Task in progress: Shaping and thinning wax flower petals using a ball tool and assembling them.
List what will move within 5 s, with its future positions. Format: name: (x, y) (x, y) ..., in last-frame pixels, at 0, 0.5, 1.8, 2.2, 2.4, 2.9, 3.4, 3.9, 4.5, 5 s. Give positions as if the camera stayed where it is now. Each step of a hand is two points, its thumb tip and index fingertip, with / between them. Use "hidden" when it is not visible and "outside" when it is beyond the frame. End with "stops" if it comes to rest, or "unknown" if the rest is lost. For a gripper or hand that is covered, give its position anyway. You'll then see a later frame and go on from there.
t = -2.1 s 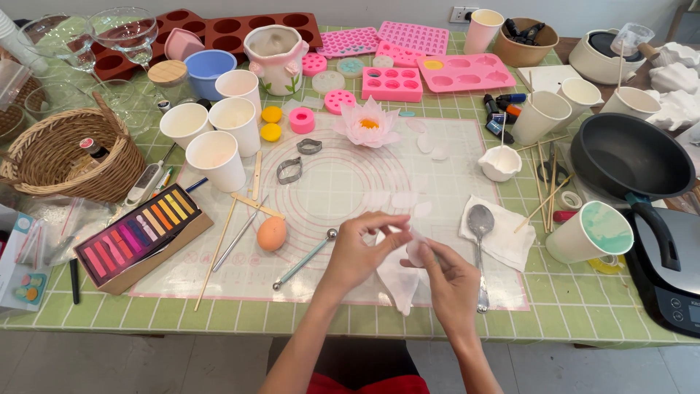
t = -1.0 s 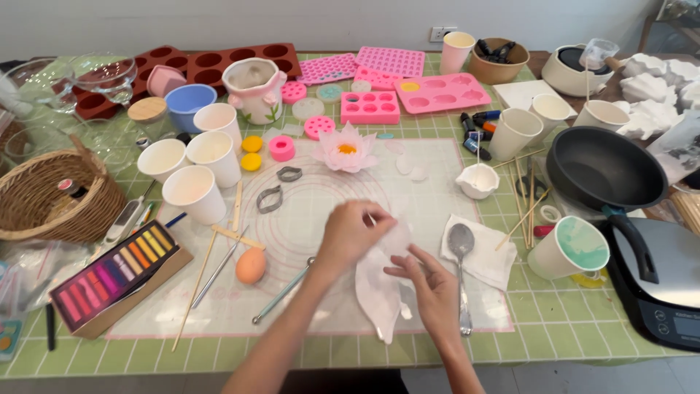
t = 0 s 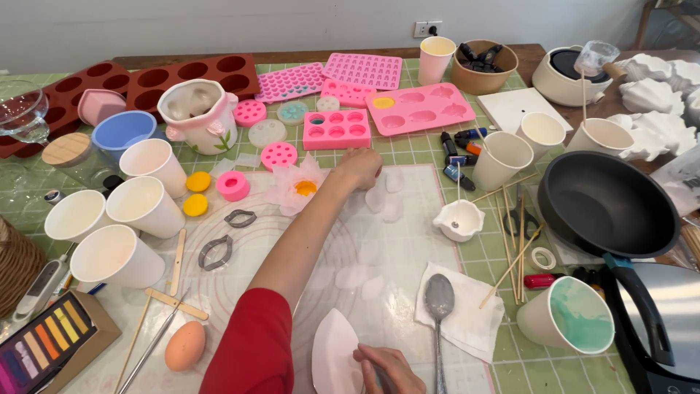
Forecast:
thin pale pink wax petal: (373, 178) (366, 177) (372, 177) (372, 177) (372, 177) (372, 177) (372, 177) (372, 177) (372, 177) (353, 184)
thin pale pink wax petal: (390, 212) (390, 212) (390, 212) (390, 212) (390, 212) (390, 212) (377, 193) (376, 192) (388, 184) (372, 172)
left hand: (364, 180)/(374, 179) (365, 166)/(372, 162) (366, 144)/(376, 139) (257, 293)/(264, 283) (253, 321)/(261, 313) (283, 245)/(285, 231) (282, 255)/(286, 241) (286, 256)/(291, 243) stops
right hand: (367, 359)/(366, 345) (372, 356)/(367, 344) (376, 356)/(372, 345) (369, 360)/(371, 341) (370, 355)/(371, 331) (400, 214)/(408, 211) (385, 199)/(387, 203) (382, 201)/(381, 201) (393, 190)/(396, 191) (361, 183)/(362, 186)

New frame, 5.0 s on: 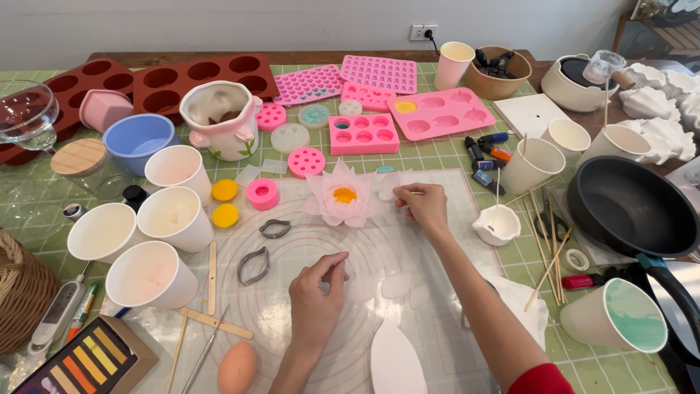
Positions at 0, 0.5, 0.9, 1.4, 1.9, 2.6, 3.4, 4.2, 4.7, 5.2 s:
flat translucent wax petal: (363, 288) (363, 288) (363, 288) (363, 288) (363, 288) (363, 288) (363, 288) hidden hidden (377, 285)
left hand: (342, 266)/(345, 255) (345, 267)/(348, 255) (343, 269)/(347, 256) (345, 267)/(348, 255) (343, 268)/(348, 256) (344, 270)/(349, 257) (345, 270)/(350, 256) (370, 283)/(381, 274) (368, 279)/(375, 270) (375, 284)/(373, 280)
right hand: (398, 190)/(397, 192) (395, 190)/(396, 193) (401, 189)/(403, 192) (400, 206)/(396, 193) (393, 208)/(395, 193) (425, 188)/(429, 175) (422, 184)/(423, 183) outside/(433, 381) outside/(444, 382) outside

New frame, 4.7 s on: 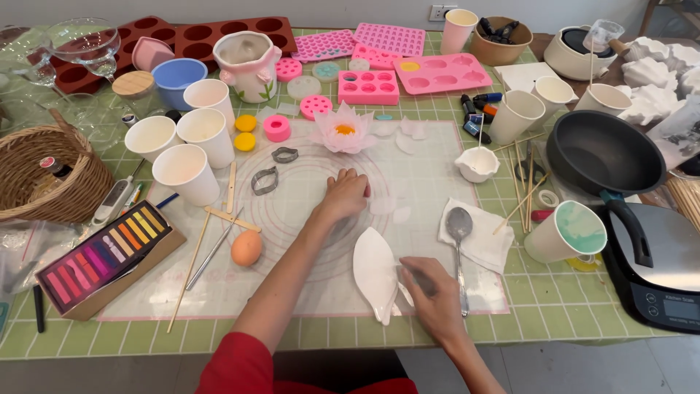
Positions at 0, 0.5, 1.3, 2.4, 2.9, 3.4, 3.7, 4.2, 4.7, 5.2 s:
flat translucent wax petal: hidden (362, 200) (384, 273) (387, 275) hidden hidden hidden hidden hidden hidden
white leaf-shaped veiner mold, top half: (375, 270) (371, 268) (396, 224) (395, 238) (392, 242) (392, 246) (379, 252) (377, 268) stops
left hand: (358, 202)/(364, 195) (361, 200)/(359, 196) (390, 271)/(389, 265) (382, 285)/(388, 264) (390, 302)/(384, 271) (389, 305)/(383, 277) (359, 277)/(357, 258) (361, 278)/(361, 266) (363, 287)/(363, 272) (365, 288)/(363, 273)
right hand: (406, 274)/(405, 261) (370, 330)/(370, 274) (424, 211)/(416, 220) (422, 229)/(414, 236) (418, 236)/(412, 242) (419, 242)/(413, 248) (406, 271)/(401, 266) (391, 306)/(391, 294) (392, 317)/(391, 301) (390, 329)/(389, 304)

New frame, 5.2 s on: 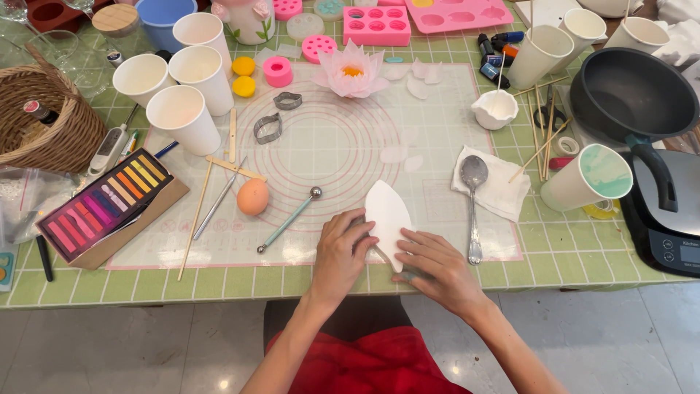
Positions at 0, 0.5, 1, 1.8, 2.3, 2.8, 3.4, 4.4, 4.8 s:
left hand: (375, 240)/(372, 224) (391, 277)/(389, 266) (399, 290)/(389, 268) (388, 267)/(393, 260) (392, 266)/(392, 251) (386, 259)/(389, 257) (388, 258)/(388, 243) (391, 260)/(389, 238) (380, 249)/(386, 242)
right hand: (400, 280)/(400, 255) (402, 285)/(401, 255) (407, 300)/(403, 248) (409, 264)/(403, 250) (412, 257)/(401, 249) (406, 266)/(397, 247) (414, 253)/(402, 240) (415, 245)/(404, 235) (414, 251)/(403, 234)

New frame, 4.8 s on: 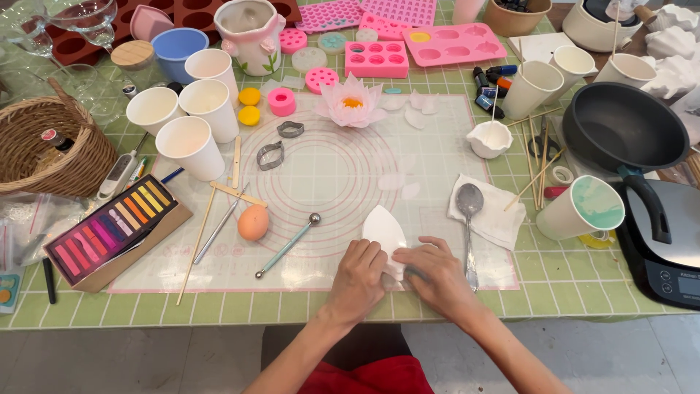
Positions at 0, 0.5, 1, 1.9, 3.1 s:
left hand: (377, 272)/(383, 265) (377, 268)/(383, 262) (378, 269)/(383, 262) (373, 265)/(377, 257) (379, 261)/(384, 249)
right hand: (412, 273)/(400, 257) (410, 271)/(400, 249) (408, 269)/(399, 249) (411, 264)/(393, 247) (407, 264)/(391, 242)

